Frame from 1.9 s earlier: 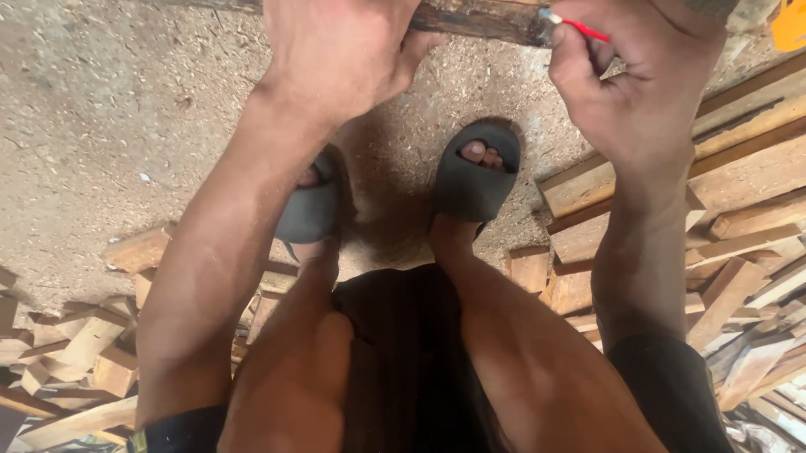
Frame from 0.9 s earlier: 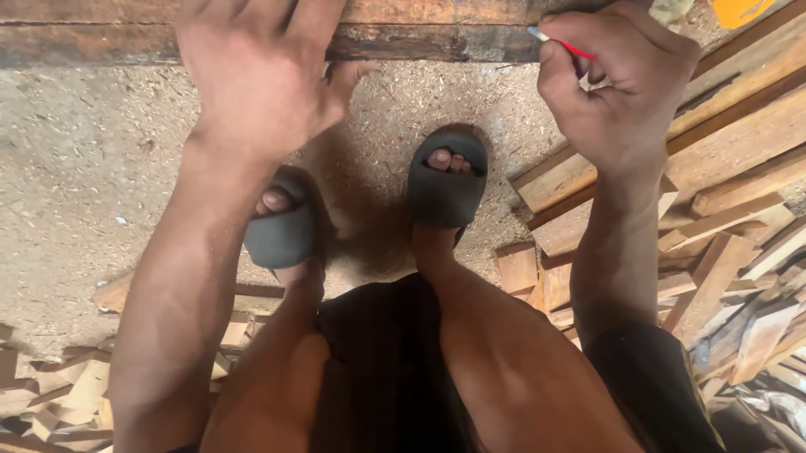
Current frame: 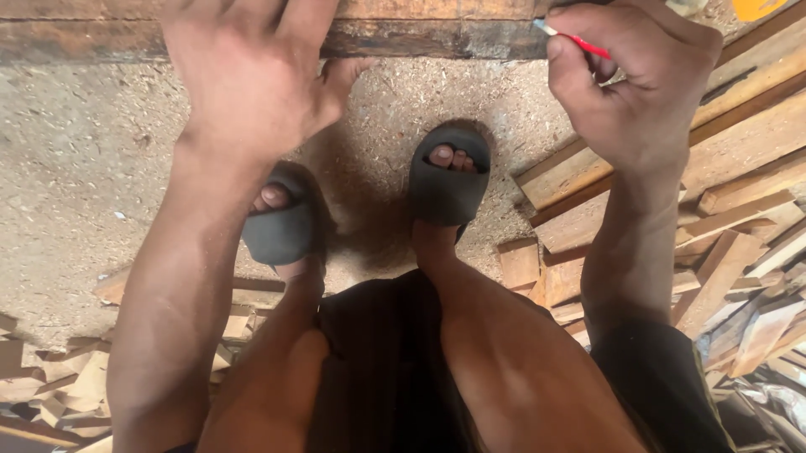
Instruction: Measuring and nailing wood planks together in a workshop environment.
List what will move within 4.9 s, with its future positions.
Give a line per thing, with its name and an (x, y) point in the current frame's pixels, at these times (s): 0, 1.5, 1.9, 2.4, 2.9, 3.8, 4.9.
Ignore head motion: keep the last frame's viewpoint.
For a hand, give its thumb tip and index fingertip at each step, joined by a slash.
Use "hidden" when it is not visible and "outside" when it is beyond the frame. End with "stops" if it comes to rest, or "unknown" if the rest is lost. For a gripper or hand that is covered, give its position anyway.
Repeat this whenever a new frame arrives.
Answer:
plank with dark gray edge: (338, 39) (372, 56) (350, 55) (355, 59) (389, 35) (379, 82) (301, 120)
plank with brown edge: (346, 9) (389, 16) (365, 7) (359, 2) outside (381, 51) (301, 93)
plank with yellow-orange edge: (699, 120) (699, 120) (692, 111) (746, 217) (647, 151) outside (310, 17)
wide plank with reddish bark edge: (686, 91) (686, 91) (686, 91) (686, 91) (686, 91) (739, 98) (626, 62)
thin dark bark strip: (727, 86) (727, 86) (727, 86) (727, 86) (727, 86) hidden (757, 105)
left hand: (331, 66)/outside (379, 69)/outside (373, 68)/outside (357, 79)/outside (360, 46)/outside (348, 75)/outside (306, 139)/outside
right hand: (567, 41)/(558, 25) (736, 139)/(779, 148) (759, 99)/(788, 130) outside unknown

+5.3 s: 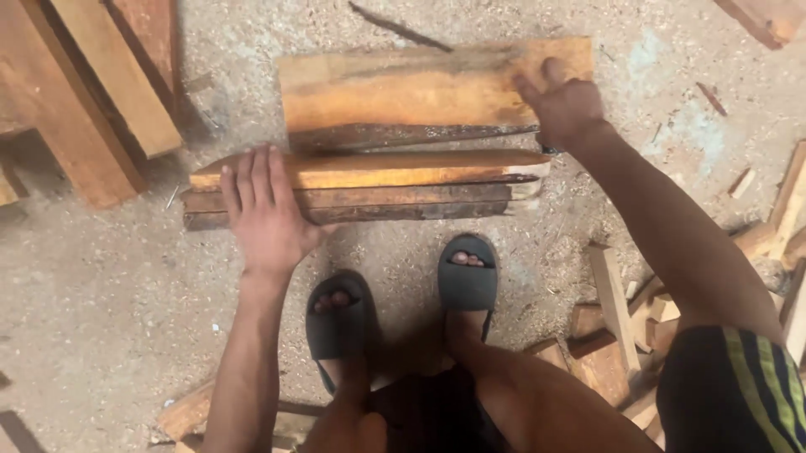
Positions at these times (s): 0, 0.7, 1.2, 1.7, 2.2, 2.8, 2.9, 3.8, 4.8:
plank with dark gray edge: (363, 211) (377, 206) (379, 207) (377, 205) (374, 205) (374, 204) (375, 203) (391, 200) (369, 199)
plank with brown edge: (363, 196) (376, 192) (373, 189) (371, 189) (367, 187) (369, 186) (369, 185) (390, 182) (365, 182)
plank with yellow-orange edge: (365, 170) (379, 172) (372, 172) (368, 170) (361, 166) (366, 167) (367, 165) (391, 168) (366, 166)
wide plank with reddish bark edge: (435, 91) (379, 121) (362, 148) (361, 151) (351, 148) (358, 149) (358, 147) (392, 145) (369, 147)
left hand: (339, 223)/(271, 147) (323, 220)/(229, 158) (217, 191)/(188, 163) (201, 179)/(193, 164) (214, 195)/(192, 169) (213, 173)/(192, 143) (216, 172)/(195, 145) (408, 211)/(383, 122) (394, 206)/(385, 126)
right hand: (540, 144)/(526, 69) (487, 143)/(479, 128) (464, 161)/(462, 136) (446, 194)/(443, 140) (450, 180)/(452, 143) (450, 195)/(453, 142) (448, 195)/(450, 142) (458, 180)/(470, 130) (436, 173)/(436, 164)

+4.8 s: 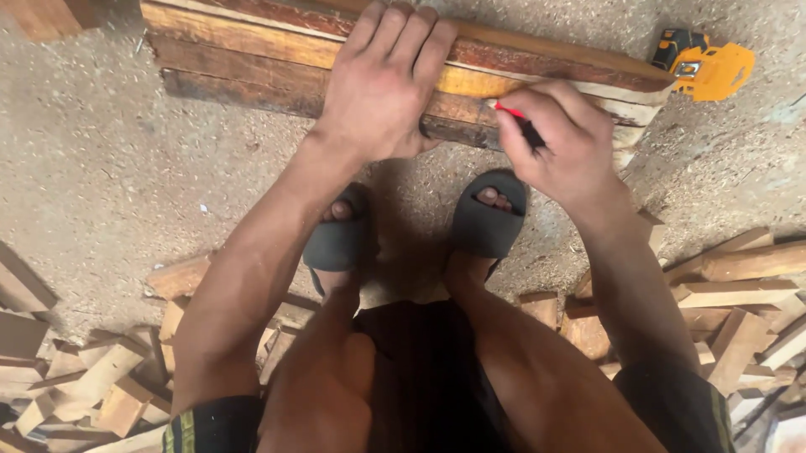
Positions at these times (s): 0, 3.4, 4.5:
red pencil: (509, 109) (540, 76) (567, 118)
plank with dark gray edge: (397, 121) hidden (416, 121)
plank with brown edge: (397, 96) hidden (420, 97)
plank with yellow-orange edge: (403, 69) hidden (428, 72)
wide plank with reddish bark edge: (413, 38) hidden (450, 52)
right hand: (498, 110)/(502, 100) (528, 61)/(519, 64) (556, 105)/(555, 107)

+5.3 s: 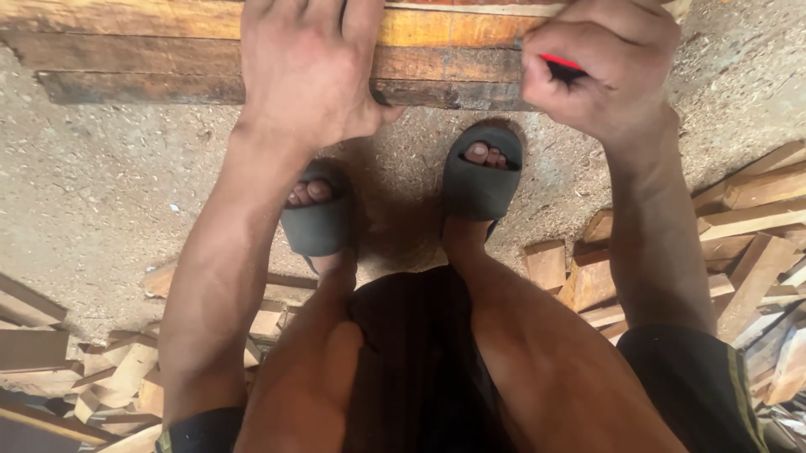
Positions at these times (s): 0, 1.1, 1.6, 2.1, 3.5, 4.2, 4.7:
red pencil: (558, 60) (576, 15) (578, 26) hidden hidden (581, 266) hidden
plank with dark gray edge: (375, 93) (376, 96) (377, 96) (372, 77) (395, 93) hidden hidden
plank with brown edge: (375, 62) (376, 60) (379, 61) (395, 96) (373, 203) (373, 203) (386, 190)
plank with yellow-orange edge: (380, 28) (381, 26) (384, 26) (400, 50) (373, 140) (373, 140) (383, 155)
wide plank with reddish bark edge: hidden hidden outside outside (386, 58) (386, 58) (381, 67)
left hand: (384, 100)/outside (385, 101)/outside (384, 102)/outside (399, 112)/outside (144, 129)/(90, 106) unknown
right hand: (540, 42)/(537, 47) outside/(543, 17) (547, 7)/(547, 21) (705, 100)/(693, 104) (524, 162)/(549, 139) unknown

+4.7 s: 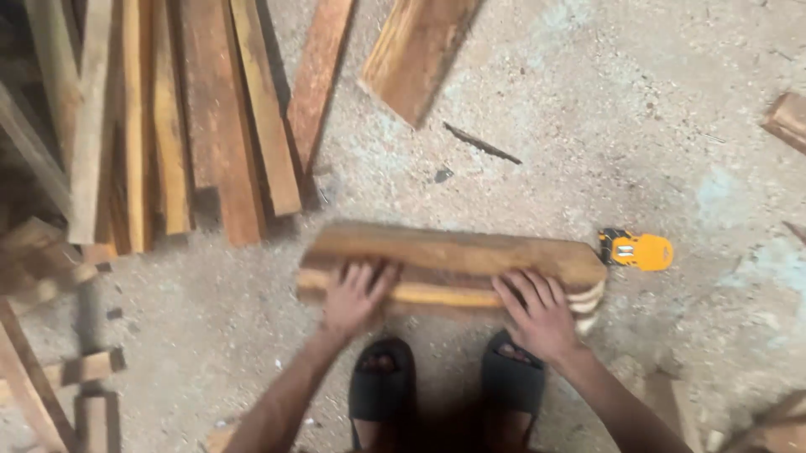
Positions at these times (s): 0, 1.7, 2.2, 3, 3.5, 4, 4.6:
left hand: (378, 295)/(394, 261) (368, 67)/(308, 123) unknown

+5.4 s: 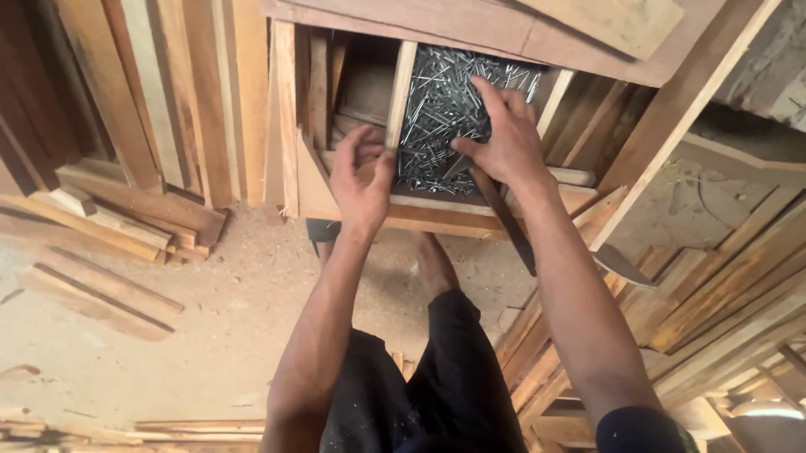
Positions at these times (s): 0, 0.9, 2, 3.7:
hammer with dark wooden handle: (501, 211) (501, 211) (501, 211) (330, 290)
handful of nails: hidden (480, 139) (502, 195) outside
left hand: (384, 154)/(363, 125) (466, 97)/(482, 108) (475, 157)/(499, 174) outside
right hand: (450, 149)/(472, 85) (505, 200)/(522, 171) (553, 175)/(517, 147) (347, 296)/(357, 301)

